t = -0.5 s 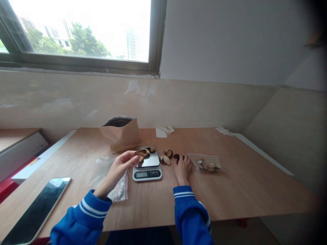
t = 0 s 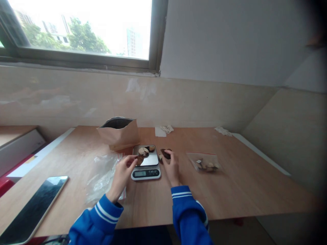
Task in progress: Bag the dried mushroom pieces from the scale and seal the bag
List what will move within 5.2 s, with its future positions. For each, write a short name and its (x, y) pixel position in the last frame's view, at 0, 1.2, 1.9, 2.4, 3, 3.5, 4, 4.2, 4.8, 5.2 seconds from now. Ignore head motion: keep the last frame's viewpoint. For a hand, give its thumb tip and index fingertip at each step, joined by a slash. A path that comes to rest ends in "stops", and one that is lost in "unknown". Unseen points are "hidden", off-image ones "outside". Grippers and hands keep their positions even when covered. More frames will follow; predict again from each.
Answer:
clear zip bag with red seal: hidden hidden hidden hidden (112, 176) (122, 166) (122, 166) (123, 165) (125, 159) (126, 162)
brown dried mushroom piece: (139, 160) (146, 160) (147, 161) stops
dark dried mushroom piece: (166, 154) (155, 160) stops
left hand: (138, 160)/(138, 158) (145, 157)/(146, 157) (133, 157)/(135, 156) (122, 174)/(119, 170) (119, 174)/(119, 171) (125, 174)/(128, 164) (132, 175)/(133, 163) (132, 171)/(134, 165) (117, 162)/(115, 158) (120, 162)/(118, 158)
right hand: (163, 155)/(165, 152) (162, 157)/(160, 154) (163, 157)/(160, 154) (168, 157)/(164, 154) (167, 158)/(163, 155) (138, 175)/(136, 167) (136, 171)/(128, 174) (138, 168)/(132, 172) (150, 162)/(148, 155) (149, 165)/(145, 161)

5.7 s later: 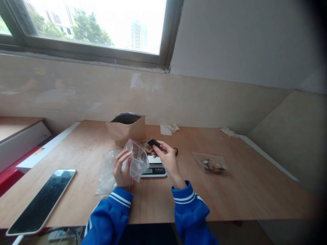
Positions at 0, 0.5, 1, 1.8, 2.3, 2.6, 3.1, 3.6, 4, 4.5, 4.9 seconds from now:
clear zip bag with red seal: (136, 160) (136, 160) (134, 160) (134, 162) (134, 163) (135, 162) (134, 162) (135, 165) (130, 163) (141, 168) (147, 170)
pale and dark dried mushroom pieces: (150, 150) (149, 152) (149, 153) (145, 151) (139, 150) (136, 164) (136, 164) (136, 166) (132, 163) (144, 165) (152, 168)
small brown dried mushroom piece: (158, 146) (158, 146) (158, 146) (158, 146) (158, 146) (156, 146) (153, 147) (133, 151) hidden hidden hidden
left hand: (130, 159)/(130, 154) (128, 159)/(128, 154) (125, 160)/(123, 154) (126, 159)/(125, 153) (127, 159)/(126, 154) (127, 159)/(125, 154) (126, 159)/(124, 153) (127, 160)/(126, 154) (121, 161)/(117, 157) (124, 163)/(118, 155) (131, 161)/(132, 158)
right hand: (154, 146)/(152, 142) (150, 143)/(145, 142) (142, 156)/(144, 149) (142, 150)/(143, 152) (143, 142)/(138, 141) (152, 144)/(149, 140) (151, 149)/(151, 144) (131, 154)/(129, 152) (137, 159)/(145, 148) (150, 157)/(144, 157) (165, 160)/(154, 159)

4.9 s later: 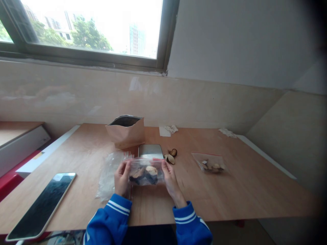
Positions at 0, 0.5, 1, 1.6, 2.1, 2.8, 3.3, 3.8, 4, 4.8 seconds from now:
clear zip bag with red seal: (146, 172) (148, 174) (150, 175) (150, 175) (150, 175) (151, 176) stops
pale and dark dried mushroom pieces: (151, 170) (155, 172) (158, 171) (157, 173) (158, 173) (158, 173) (157, 174) stops
left hand: (130, 163)/(132, 161) (135, 166)/(135, 166) (135, 166)/(138, 167) (136, 166)/(137, 169) (137, 167)/(139, 166) (139, 168)/(139, 168) (140, 169)/(141, 168) (139, 168)/(138, 169) (139, 169)/(139, 168) (142, 170)/(140, 171)
right hand: (164, 161)/(154, 160) (165, 167)/(163, 165) (171, 165)/(166, 164) (170, 166)/(166, 167) (168, 166)/(166, 164) (168, 165)/(167, 165) (164, 166)/(162, 166) (162, 167)/(162, 167) (162, 166)/(162, 167) (160, 169)/(159, 170)

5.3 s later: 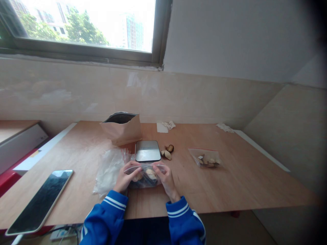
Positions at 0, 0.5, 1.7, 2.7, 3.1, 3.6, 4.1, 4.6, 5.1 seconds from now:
clear zip bag with red seal: (146, 175) (146, 175) (146, 176) (145, 177) (147, 178) (166, 172) (212, 171) stops
pale and dark dried mushroom pieces: (151, 174) (151, 175) (152, 176) (151, 179) (152, 178) (175, 173) (218, 171) stops
left hand: (141, 168)/(140, 167) (141, 169)/(140, 170) (144, 169)/(143, 169) (145, 171)/(144, 174) (143, 170)/(144, 171) (135, 163)/(143, 166) (131, 160)/(139, 171) (129, 156)/(132, 154) unknown
right hand: (154, 166)/(152, 167) (152, 168)/(152, 169) (152, 168)/(151, 168) (148, 171)/(148, 173) (157, 166)/(151, 172) (183, 160)/(177, 165) (216, 154)/(220, 150) (172, 158)/(171, 147) (165, 150)/(163, 143)

